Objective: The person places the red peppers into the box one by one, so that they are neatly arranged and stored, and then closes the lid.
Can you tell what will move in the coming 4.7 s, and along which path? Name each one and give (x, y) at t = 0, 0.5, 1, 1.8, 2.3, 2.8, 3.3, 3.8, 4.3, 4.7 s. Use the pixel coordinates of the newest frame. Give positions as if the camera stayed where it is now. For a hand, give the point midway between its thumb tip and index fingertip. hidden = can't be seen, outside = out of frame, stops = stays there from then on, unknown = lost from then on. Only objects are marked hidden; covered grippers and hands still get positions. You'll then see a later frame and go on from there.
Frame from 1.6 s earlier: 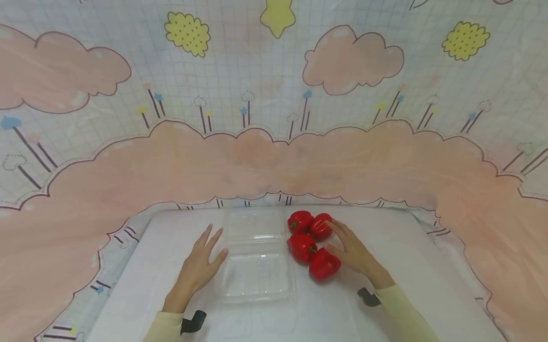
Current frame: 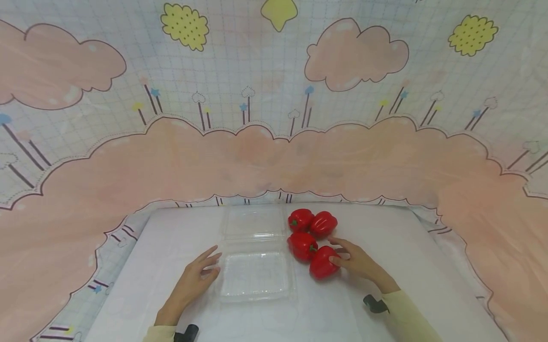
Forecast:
red bell pepper: (325, 262) (325, 261) (326, 262) (325, 263) (331, 254) (328, 247) (317, 244) (303, 240) (290, 238) (279, 240)
right hand: (322, 249) (322, 252) (324, 252) (323, 255) (328, 245) (324, 240) (314, 236) (302, 233) (292, 231) (281, 233)

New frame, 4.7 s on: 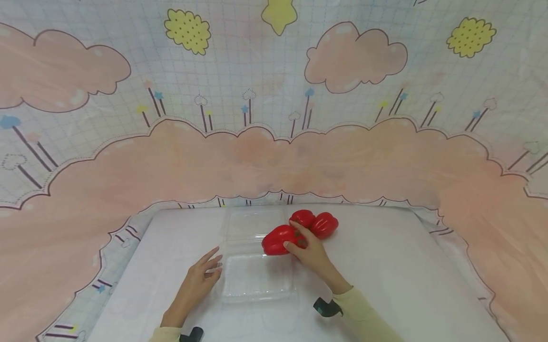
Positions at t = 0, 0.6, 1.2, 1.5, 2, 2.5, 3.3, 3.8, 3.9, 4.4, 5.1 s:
red bell pepper: (280, 240) (261, 248) (248, 254) (244, 255) (241, 256) stops
right hand: (281, 233) (262, 243) (250, 249) (245, 251) (242, 251) (239, 253) (246, 244) (257, 241) (260, 241) (279, 243) (301, 244)

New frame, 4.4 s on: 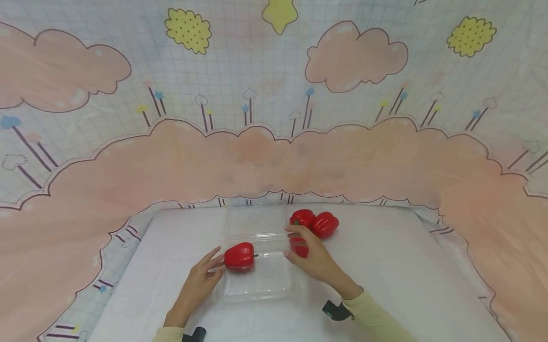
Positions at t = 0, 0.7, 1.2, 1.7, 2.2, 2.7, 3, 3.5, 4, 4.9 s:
red bell pepper: (301, 246) (304, 246) (304, 245) (305, 245) (309, 246) (312, 247) (311, 245) (304, 246) (293, 246) (275, 249)
right hand: (280, 242) (302, 244) (304, 244) (304, 246) (308, 247) (313, 247) (312, 245) (304, 247) (293, 247) (277, 248)

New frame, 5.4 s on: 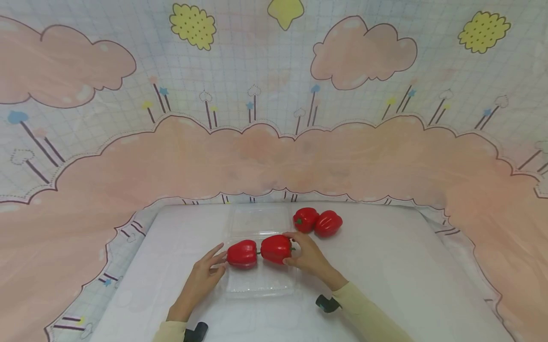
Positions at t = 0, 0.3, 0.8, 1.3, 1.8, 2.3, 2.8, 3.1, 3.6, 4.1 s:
right hand: (278, 248) (276, 249) (276, 251) (278, 243) (287, 234) (303, 226) (319, 221) (324, 220) (324, 219) (322, 224)

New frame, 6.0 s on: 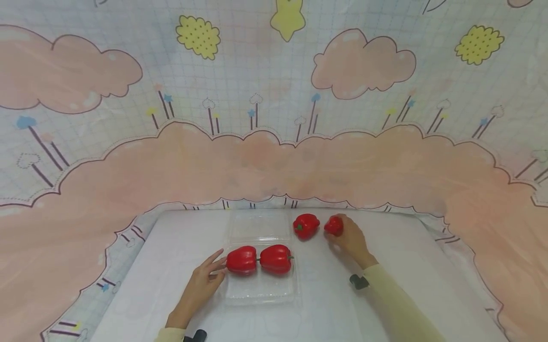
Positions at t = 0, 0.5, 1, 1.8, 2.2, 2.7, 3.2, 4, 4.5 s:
red bell pepper: (335, 226) (336, 225) (334, 223) (325, 225) (320, 228) (313, 233) (299, 242) (275, 260) (261, 272)
right hand: (326, 226) (329, 221) (327, 220) (319, 224) (317, 227) (311, 230) (298, 239) (275, 257) (261, 268)

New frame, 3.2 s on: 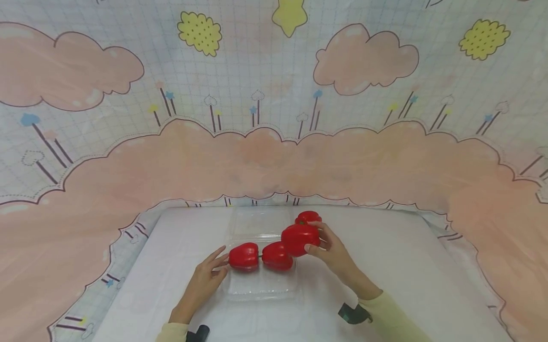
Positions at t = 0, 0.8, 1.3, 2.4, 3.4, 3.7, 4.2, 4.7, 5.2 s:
red bell pepper: (301, 239) (277, 257) (263, 269) (250, 278) (245, 280) stops
right hand: (300, 236) (277, 253) (263, 265) (251, 273) (246, 277) (245, 278) (248, 277) (261, 266) (272, 254)

